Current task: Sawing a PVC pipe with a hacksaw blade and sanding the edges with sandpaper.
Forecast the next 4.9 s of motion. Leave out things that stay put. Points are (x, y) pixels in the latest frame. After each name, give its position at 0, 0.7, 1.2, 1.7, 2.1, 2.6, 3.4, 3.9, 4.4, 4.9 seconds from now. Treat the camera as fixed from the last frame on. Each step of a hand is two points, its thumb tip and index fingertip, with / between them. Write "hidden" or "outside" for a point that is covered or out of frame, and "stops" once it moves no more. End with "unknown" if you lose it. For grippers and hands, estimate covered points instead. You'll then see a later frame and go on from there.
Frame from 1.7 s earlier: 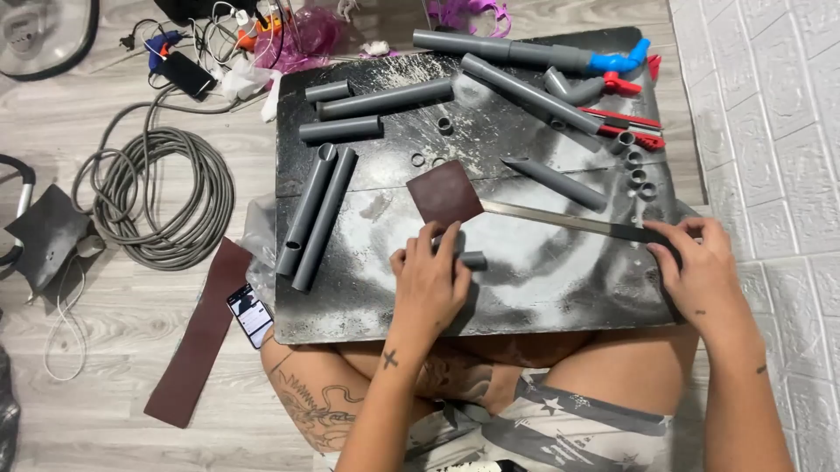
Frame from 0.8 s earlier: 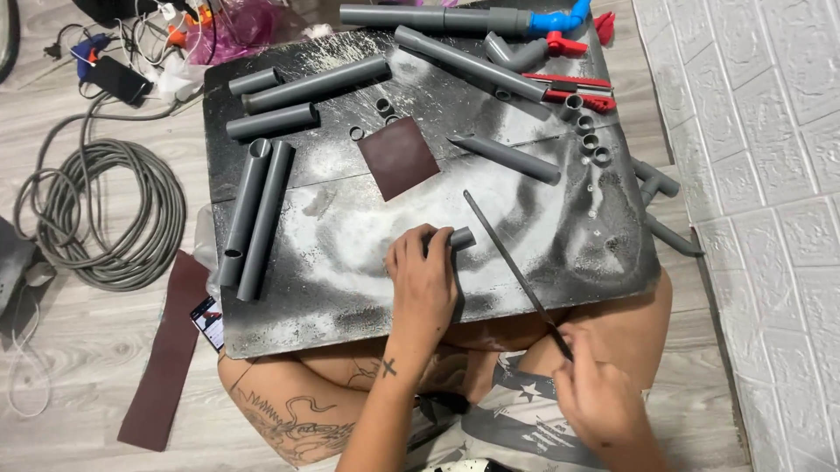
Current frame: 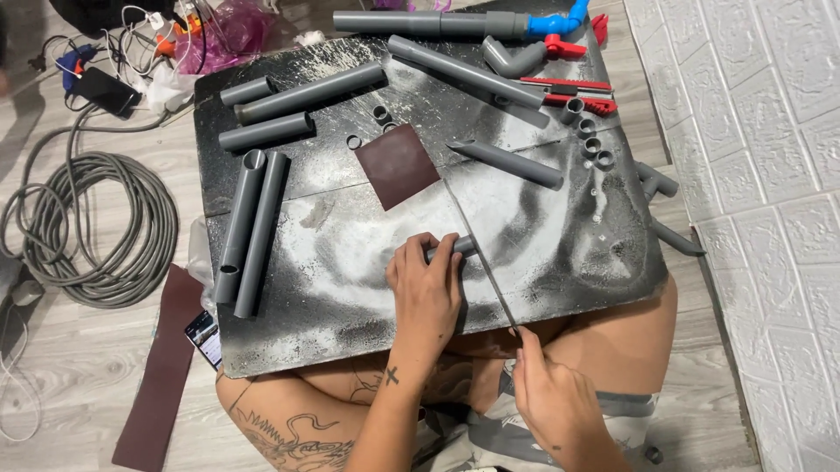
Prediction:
hacksaw blade: (484, 266) (480, 262) (481, 270) (484, 266) (484, 268) (487, 269) (492, 304) (497, 321) (491, 306) (484, 293)
short gray PVC pipe: (450, 249) (454, 247) (457, 245) (457, 244) (458, 244) (457, 248) (451, 259) (457, 271) (452, 257) (446, 257)
left hand: (458, 256)/(454, 235) (462, 255)/(454, 237) (464, 255)/(460, 233) (464, 255)/(460, 234) (465, 254)/(461, 234) (465, 255)/(461, 237) (457, 267)/(453, 254) (463, 275)/(459, 262) (462, 264)/(454, 254) (457, 262)/(451, 252)
right hand: (523, 362)/(525, 327) (517, 356)/(522, 329) (511, 370)/(516, 340) (508, 362)/(513, 335) (506, 358)/(512, 345) (505, 361)/(515, 352) (513, 400)/(521, 399) (515, 414)/(525, 414) (513, 407)/(524, 365) (510, 392)/(520, 351)

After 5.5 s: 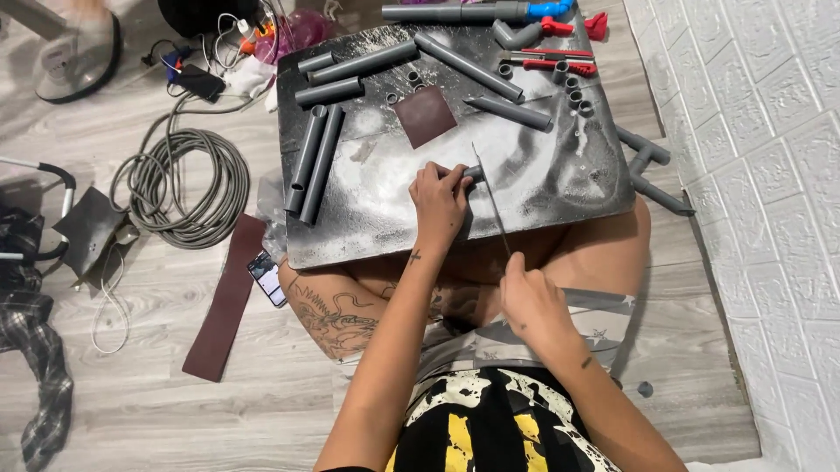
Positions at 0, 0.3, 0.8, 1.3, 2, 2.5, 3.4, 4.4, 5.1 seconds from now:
hacksaw blade: (493, 206) (486, 184) (483, 177) (480, 163) (477, 159) (478, 154) (492, 207) (476, 158) (482, 177)
right hand: (512, 280)/(522, 259) (498, 252)/(510, 232) (491, 238)/(504, 220) (491, 225)/(504, 206) (486, 219)/(501, 201) (488, 215)/(497, 204) (501, 282)/(510, 275) (485, 211)/(497, 195) (487, 248)/(504, 230)

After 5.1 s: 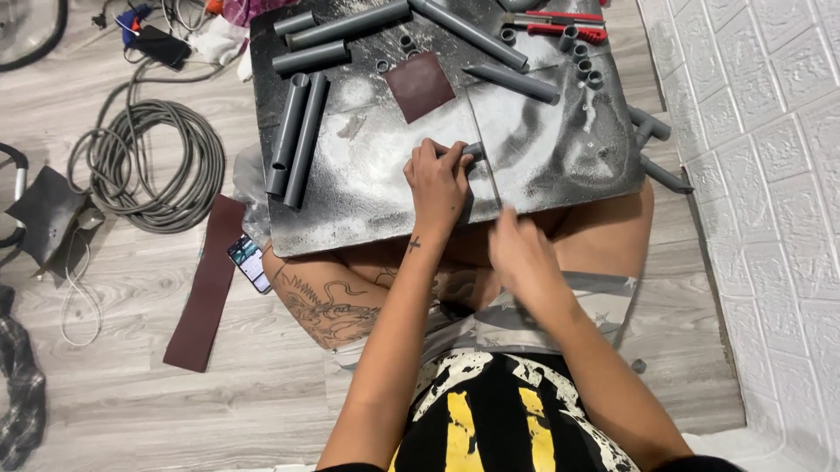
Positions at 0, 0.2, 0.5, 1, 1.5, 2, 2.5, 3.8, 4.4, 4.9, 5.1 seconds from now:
hacksaw blade: (487, 157) (495, 182) (482, 139) (481, 127) (488, 154) (496, 181) (502, 194) (493, 140) (508, 113) (494, 159) (498, 161)
right hand: (493, 236)/(508, 215) (506, 261)/(517, 246) (491, 200)/(502, 182) (490, 188)/(499, 173) (495, 227)/(508, 211) (507, 261)/(518, 241) (515, 272)/(525, 259) (502, 203)/(515, 184) (518, 175)/(519, 176) (508, 225)/(511, 224) (511, 226)/(511, 224)

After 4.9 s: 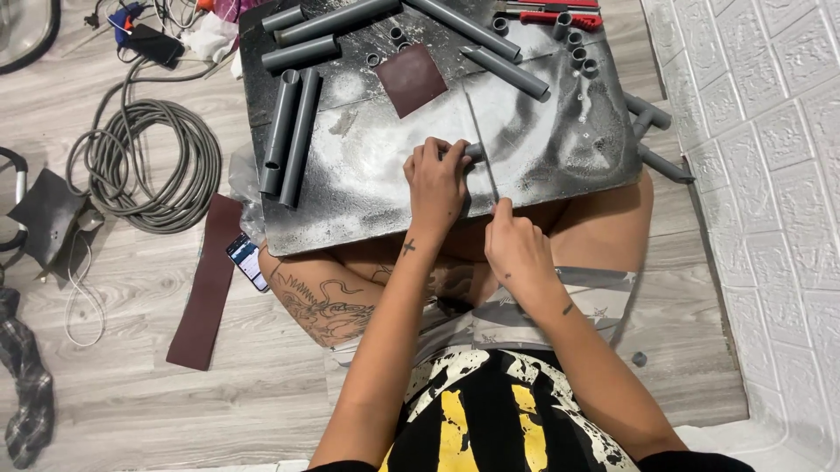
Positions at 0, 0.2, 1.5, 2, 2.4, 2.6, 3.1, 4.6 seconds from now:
hacksaw blade: (484, 155) (488, 156) (489, 177) (486, 148) (482, 143) (469, 142) (472, 169) (469, 165)
short gray PVC pipe: (462, 152) (464, 153) (461, 155) (467, 159) (465, 157) (452, 154) (444, 154) (443, 153)
left hand: (470, 156)/(465, 147) (471, 157)/(467, 148) (471, 158)/(465, 150) (474, 161)/(469, 155) (474, 159)/(467, 152) (461, 156)/(454, 149) (454, 154)/(446, 148) (453, 152)/(446, 148)
right hand: (498, 221)/(502, 220) (502, 222)/(502, 220) (510, 265)/(514, 247) (500, 216)/(507, 198) (496, 208)/(503, 194) (490, 206)/(495, 188) (499, 243)/(502, 225) (494, 239)/(497, 216)

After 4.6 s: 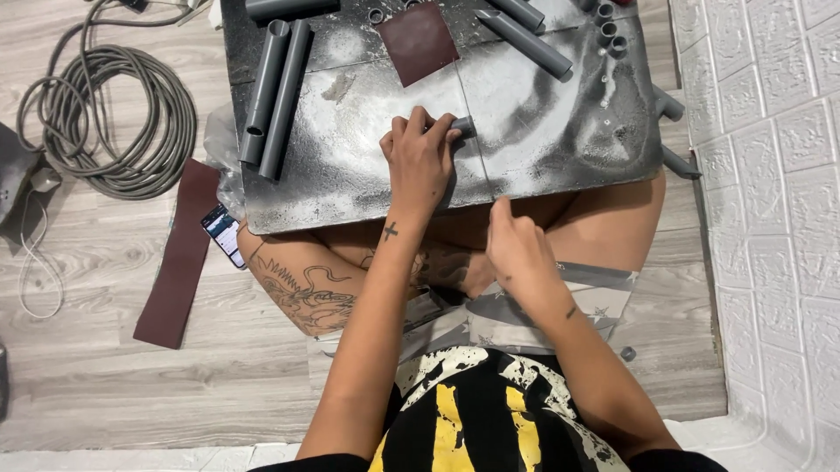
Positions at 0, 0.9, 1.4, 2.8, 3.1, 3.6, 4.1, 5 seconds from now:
hacksaw blade: (478, 144) (494, 181) (493, 181) (476, 145) (490, 173) (487, 164) (483, 153) (477, 143)
right hand: (500, 228)/(504, 202) (516, 256)/(524, 244) (520, 269)/(523, 263) (504, 230)/(505, 202) (512, 256)/(520, 259) (515, 254)/(516, 236) (516, 245)/(517, 222) (499, 212)/(503, 212)

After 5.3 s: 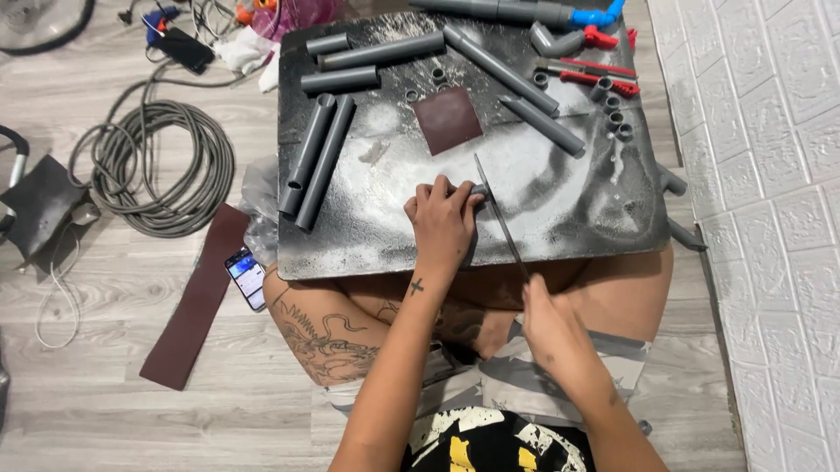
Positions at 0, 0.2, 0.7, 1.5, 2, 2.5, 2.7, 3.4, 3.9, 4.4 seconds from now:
hacksaw blade: (504, 226) (492, 200) (491, 195) (501, 216) (501, 216) (506, 231) (492, 205) (506, 236) (510, 244) (503, 228)
right hand: (528, 299)/(533, 306) (512, 256)/(515, 264) (511, 253)/(512, 259) (525, 286)/(531, 297) (524, 285)/(528, 299) (530, 303)/(535, 309) (516, 258)/(516, 261) (531, 308)/(533, 312) (534, 313)/(536, 318) (527, 299)/(533, 307)

